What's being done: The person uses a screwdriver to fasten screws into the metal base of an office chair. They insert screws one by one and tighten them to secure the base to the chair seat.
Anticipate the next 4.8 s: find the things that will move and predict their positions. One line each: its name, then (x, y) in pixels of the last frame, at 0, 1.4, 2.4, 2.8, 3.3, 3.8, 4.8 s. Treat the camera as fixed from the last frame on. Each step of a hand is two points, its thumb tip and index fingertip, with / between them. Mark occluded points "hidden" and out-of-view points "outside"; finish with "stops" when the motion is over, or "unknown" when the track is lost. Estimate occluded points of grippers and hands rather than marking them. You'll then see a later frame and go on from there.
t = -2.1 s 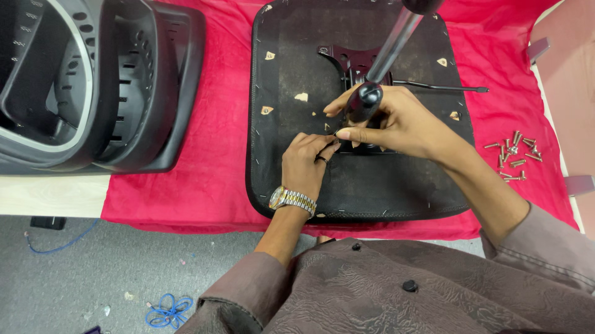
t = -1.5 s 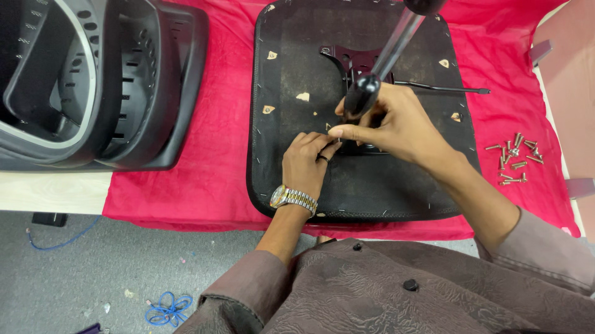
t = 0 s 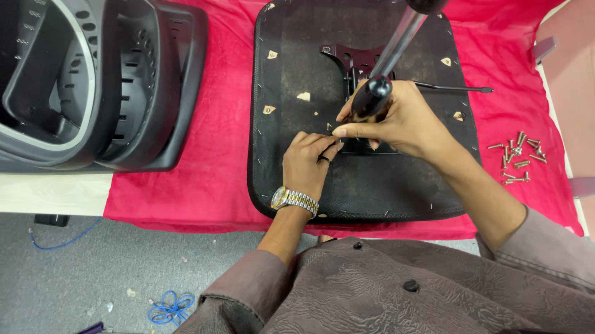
black-handled screwdriver: (367, 102) (365, 98) (347, 106) (355, 98) (363, 103) (364, 102) (375, 105)
right hand: (337, 134)/(345, 120) (334, 129)/(349, 115) (343, 133)/(338, 120) (336, 129)/(348, 113) (338, 133)/(354, 124) (342, 126)/(338, 91) (339, 114)/(361, 103)

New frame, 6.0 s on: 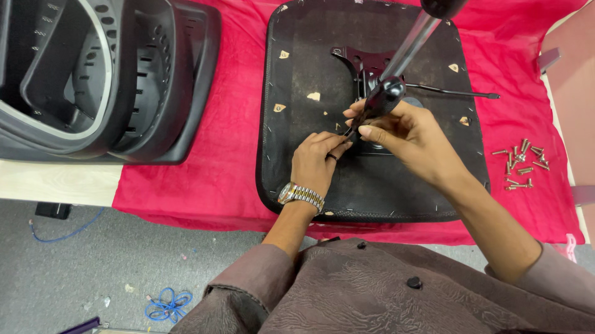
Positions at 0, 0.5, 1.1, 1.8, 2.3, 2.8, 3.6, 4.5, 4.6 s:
black-handled screwdriver: (379, 102) (376, 107) (379, 105) (380, 105) (380, 105) (372, 100) (366, 105) (377, 99) (376, 104)
right hand: (364, 132)/(354, 112) (346, 124)/(368, 116) (355, 131)/(353, 118) (367, 130)/(355, 101) (353, 126)/(381, 119) (361, 127)/(354, 104) (359, 130)/(348, 112) (359, 125)/(357, 110) (350, 127)/(365, 117)

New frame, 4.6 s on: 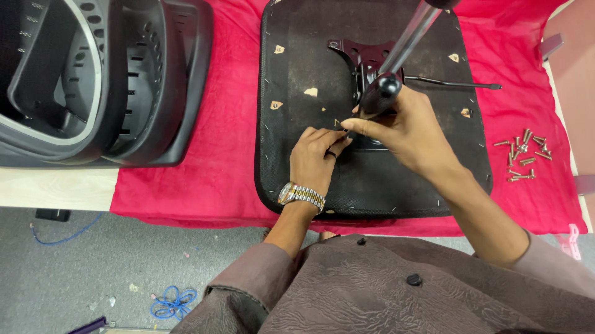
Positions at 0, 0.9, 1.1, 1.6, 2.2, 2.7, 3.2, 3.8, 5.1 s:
black-handled screwdriver: (375, 100) (381, 97) (376, 100) (366, 96) (363, 103) (355, 95) (364, 100) (363, 94) (366, 99)
right hand: (348, 125)/(363, 114) (346, 121)/(382, 112) (344, 114)/(375, 115) (352, 125)/(349, 110) (354, 131)/(347, 115) (336, 125)/(358, 117) (347, 127)/(347, 110) (359, 121)/(351, 102) (340, 120)/(355, 107)

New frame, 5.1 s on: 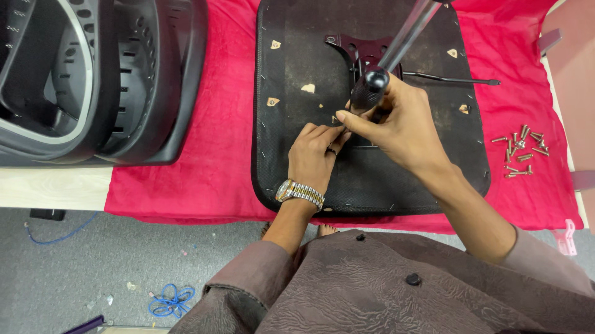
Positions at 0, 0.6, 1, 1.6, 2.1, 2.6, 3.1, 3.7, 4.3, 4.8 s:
black-handled screwdriver: (366, 95) (371, 92) (357, 88) (373, 93) (379, 95) (372, 96) (371, 95) (369, 88) (354, 90) (355, 94)
right hand: (340, 116)/(355, 103) (345, 113)/(362, 100) (353, 115)/(350, 103) (342, 119)/(365, 115) (353, 124)/(364, 117) (354, 122)/(341, 102) (340, 118)/(372, 110) (349, 115)/(363, 98) (351, 118)/(339, 103) (341, 121)/(354, 113)

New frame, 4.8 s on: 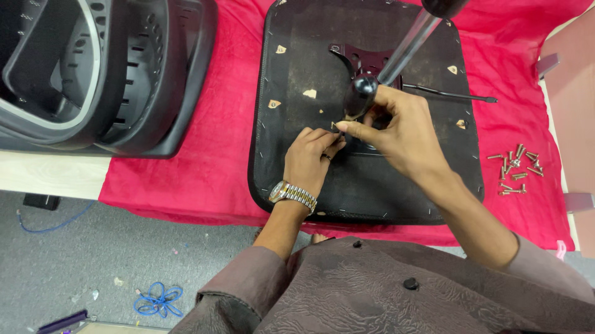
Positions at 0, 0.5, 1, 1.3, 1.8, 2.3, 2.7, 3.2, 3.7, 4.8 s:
right hand: (343, 126)/(356, 119) (343, 129)/(341, 116) (334, 124)/(360, 119) (347, 125)/(345, 110) (340, 117)/(365, 120) (348, 128)/(353, 119) (339, 128)/(346, 107) (338, 126)/(355, 123) (344, 128)/(347, 111) (340, 128)/(360, 127)

